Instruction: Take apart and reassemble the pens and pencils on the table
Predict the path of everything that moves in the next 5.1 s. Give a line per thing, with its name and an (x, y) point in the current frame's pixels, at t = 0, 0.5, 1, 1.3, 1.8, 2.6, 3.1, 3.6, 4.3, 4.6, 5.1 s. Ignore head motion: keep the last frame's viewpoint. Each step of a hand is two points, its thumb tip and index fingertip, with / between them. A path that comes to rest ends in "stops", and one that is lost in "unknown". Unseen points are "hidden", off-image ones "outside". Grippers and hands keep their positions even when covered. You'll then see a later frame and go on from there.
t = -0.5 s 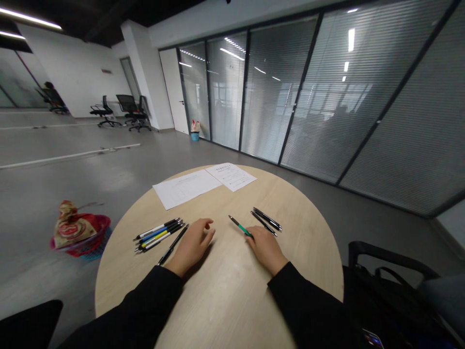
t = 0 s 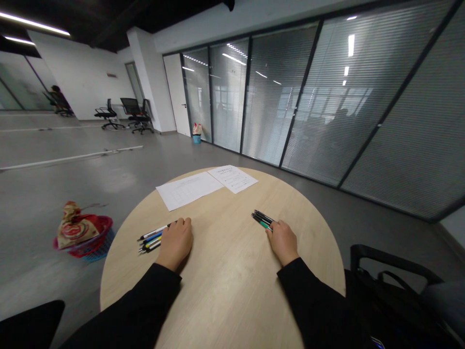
black pen: (192, 236) (206, 227) (231, 232) (231, 233) (234, 231) stops
left hand: (188, 230)/(189, 228) (207, 230)/(212, 225) (220, 229)/(215, 228) (220, 233)/(217, 231) (220, 234)/(218, 233) (218, 227)/(212, 242) (217, 228)/(210, 244) (221, 236)/(220, 231) (221, 236)/(220, 243) stops
right hand: (269, 230)/(271, 230) (255, 231)/(254, 229) (241, 241)/(237, 238) (247, 236)/(242, 230) (249, 230)/(247, 227) stops

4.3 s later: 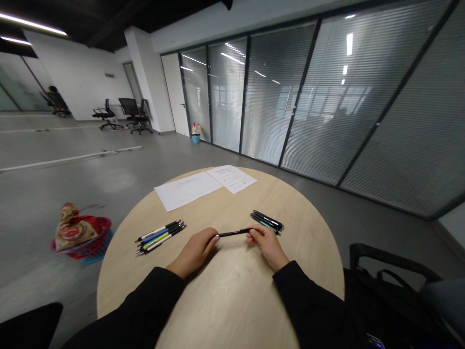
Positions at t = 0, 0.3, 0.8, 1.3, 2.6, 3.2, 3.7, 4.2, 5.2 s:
black pen: (235, 233) (235, 231) (234, 232) (235, 231) (239, 227) (242, 229) (239, 230) (248, 226) (236, 230)
thin ink refill: hidden hidden hidden hidden (218, 229) (220, 230) (219, 233) (209, 221) (230, 238)
small metal pen tip: hidden hidden hidden hidden (210, 230) (210, 239) stops
left hand: (219, 237)/(218, 244) (219, 235)/(216, 243) (219, 234)/(215, 245) (219, 235)/(216, 239) (213, 233)/(212, 231) (207, 242)/(213, 240) (215, 235)/(217, 234) (201, 225)/(203, 225) (214, 233)/(215, 235)
right hand: (249, 229)/(247, 229) (249, 229)/(247, 228) (250, 228)/(248, 228) (250, 228)/(248, 228) (253, 225)/(252, 225) (254, 225)/(253, 225) (252, 226)/(252, 226) (256, 229)/(256, 228) (243, 243)/(242, 248)

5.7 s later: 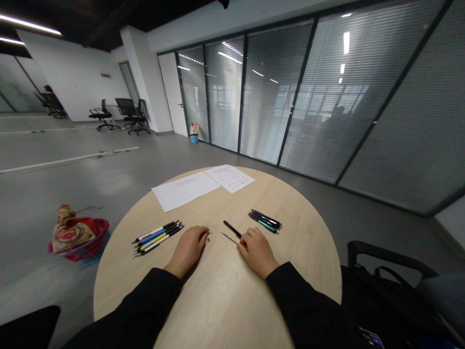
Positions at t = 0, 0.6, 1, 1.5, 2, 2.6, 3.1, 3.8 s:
black pen: (234, 230) (238, 231) (242, 228) (245, 222) (243, 223) (238, 230) stops
thin ink refill: (230, 238) (232, 241) (229, 251) (215, 227) (212, 226) (217, 232) (217, 231) hidden
left hand: (207, 234)/(210, 234) (221, 245)/(228, 236) (224, 245)/(223, 249) (208, 230)/(210, 234) (205, 229)/(206, 233) (210, 235)/(213, 237) (212, 233)/(213, 234) (205, 230)/(211, 228)
right hand: (241, 243)/(242, 247) (249, 238)/(248, 239) (253, 235)/(251, 237) (255, 229)/(253, 229) (253, 229)/(251, 229) (252, 231)/(248, 231) (249, 233)/(246, 233) (247, 237)/(242, 236)

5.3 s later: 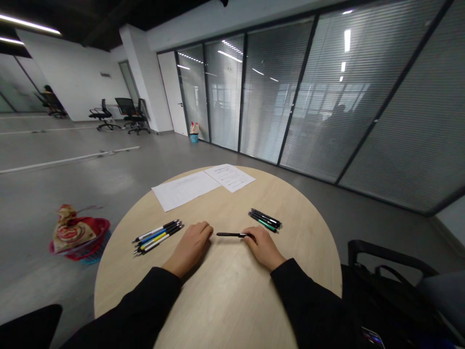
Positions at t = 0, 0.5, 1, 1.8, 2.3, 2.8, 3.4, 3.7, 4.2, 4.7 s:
black pen: (235, 235) (237, 231) (237, 231) (230, 235) (231, 235) (230, 234) (231, 233) (230, 234) (230, 235) (224, 244)
left hand: (209, 235)/(212, 238) (211, 238)/(214, 234) (212, 236)/(212, 238) (214, 228)/(204, 243) (214, 229)/(205, 242) (215, 230)/(210, 239) (215, 231)/(211, 238) (214, 229)/(208, 240) (215, 229)/(210, 239) (218, 230)/(214, 234)
right hand: (245, 238)/(241, 237) (247, 236)/(243, 235) (247, 235)/(243, 235) (243, 238)/(238, 238) (243, 238)/(237, 238) (243, 237)/(237, 236) (243, 236)/(238, 236) (242, 238)/(238, 237) (242, 238)/(237, 238) (230, 252)/(223, 247)

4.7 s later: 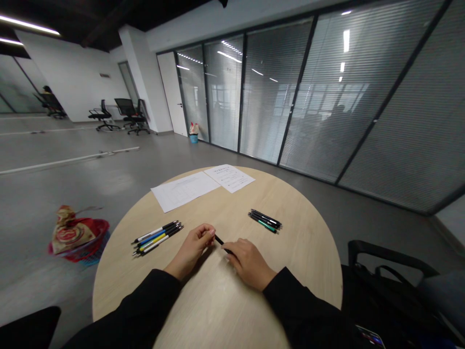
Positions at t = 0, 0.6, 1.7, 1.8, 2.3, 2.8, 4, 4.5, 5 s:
black pen: (224, 245) (217, 236) (216, 238) (216, 237) (237, 227) (256, 226) (263, 229) stops
yellow pen with black grip: (158, 239) (158, 239) (158, 239) (158, 239) (158, 239) (147, 249) (235, 242) (228, 231) (231, 233)
left hand: (217, 231)/(214, 235) (219, 230)/(221, 237) (220, 231)/(217, 240) (221, 232)/(216, 240) (217, 236)/(215, 240) (185, 227)/(184, 225) (224, 250)/(232, 247) (213, 232)/(214, 228) (215, 234)/(216, 235)
right hand: (230, 253)/(222, 248) (218, 267)/(210, 258) (220, 269)/(213, 268) (219, 269)/(213, 261) (245, 237)/(242, 235) (264, 229)/(263, 230) (240, 241)/(231, 229) (244, 235)/(239, 232) (246, 234)/(241, 233)

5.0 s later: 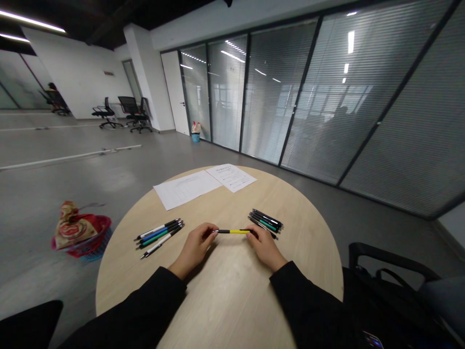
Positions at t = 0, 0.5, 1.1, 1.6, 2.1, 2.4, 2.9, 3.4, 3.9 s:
left hand: (217, 233)/(218, 233) (218, 232)/(214, 246) (218, 231)/(216, 242) (218, 232)/(216, 242) (218, 231)/(216, 239) (217, 228)/(211, 245) (220, 233)/(218, 236) (217, 232)/(215, 231) (214, 228)/(214, 228)

